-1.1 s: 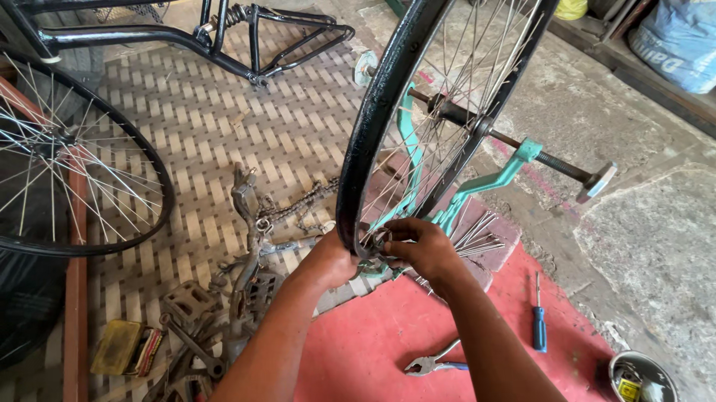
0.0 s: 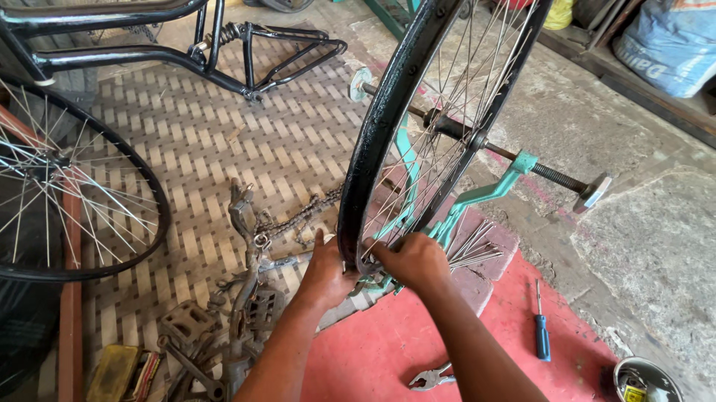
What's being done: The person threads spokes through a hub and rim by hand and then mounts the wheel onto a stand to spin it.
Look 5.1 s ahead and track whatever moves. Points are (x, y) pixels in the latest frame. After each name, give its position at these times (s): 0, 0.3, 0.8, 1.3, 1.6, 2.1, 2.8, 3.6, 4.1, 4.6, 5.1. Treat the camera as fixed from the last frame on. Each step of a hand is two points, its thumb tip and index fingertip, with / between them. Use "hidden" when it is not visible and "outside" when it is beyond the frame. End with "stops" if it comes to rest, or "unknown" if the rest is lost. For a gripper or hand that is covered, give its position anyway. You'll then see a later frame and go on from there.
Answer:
small round metal spoke wrench: (370, 256) (372, 257) (368, 257) (374, 256) (365, 255) (372, 258) (378, 262) (379, 259) (384, 260) (381, 258) (389, 256)
left hand: (361, 272)/(362, 253) (365, 275)/(361, 264) (362, 268)/(357, 235) (359, 273)/(360, 254) (355, 276)/(351, 243) (356, 278)/(360, 232) (372, 280)/(362, 228) (366, 276)/(358, 234) (364, 278)/(359, 234) (363, 280)/(356, 238) (363, 280)/(353, 234)
right hand: (370, 245)/(397, 266) (373, 250)/(398, 262) (383, 259)/(376, 256) (395, 249)/(396, 246) (370, 253)/(396, 264) (378, 262)/(370, 256) (387, 263)/(378, 258) (381, 262)/(384, 256) (392, 264)/(383, 252) (391, 256)/(388, 248) (397, 250)/(391, 233)

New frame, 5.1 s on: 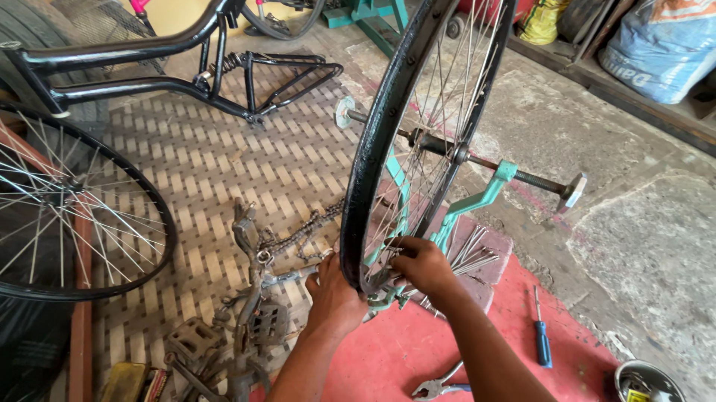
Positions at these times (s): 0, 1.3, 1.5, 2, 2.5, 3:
left hand: (362, 293)/(350, 248) (362, 295)/(364, 267) (361, 295)/(362, 263) (362, 291)/(362, 257) (376, 293)/(368, 250) (376, 290)/(373, 266)
right hand: (393, 262)/(388, 246) (384, 265)/(390, 260) (392, 271)/(387, 255) (391, 278)/(386, 258) (390, 288)/(384, 278) (393, 269)/(402, 274)

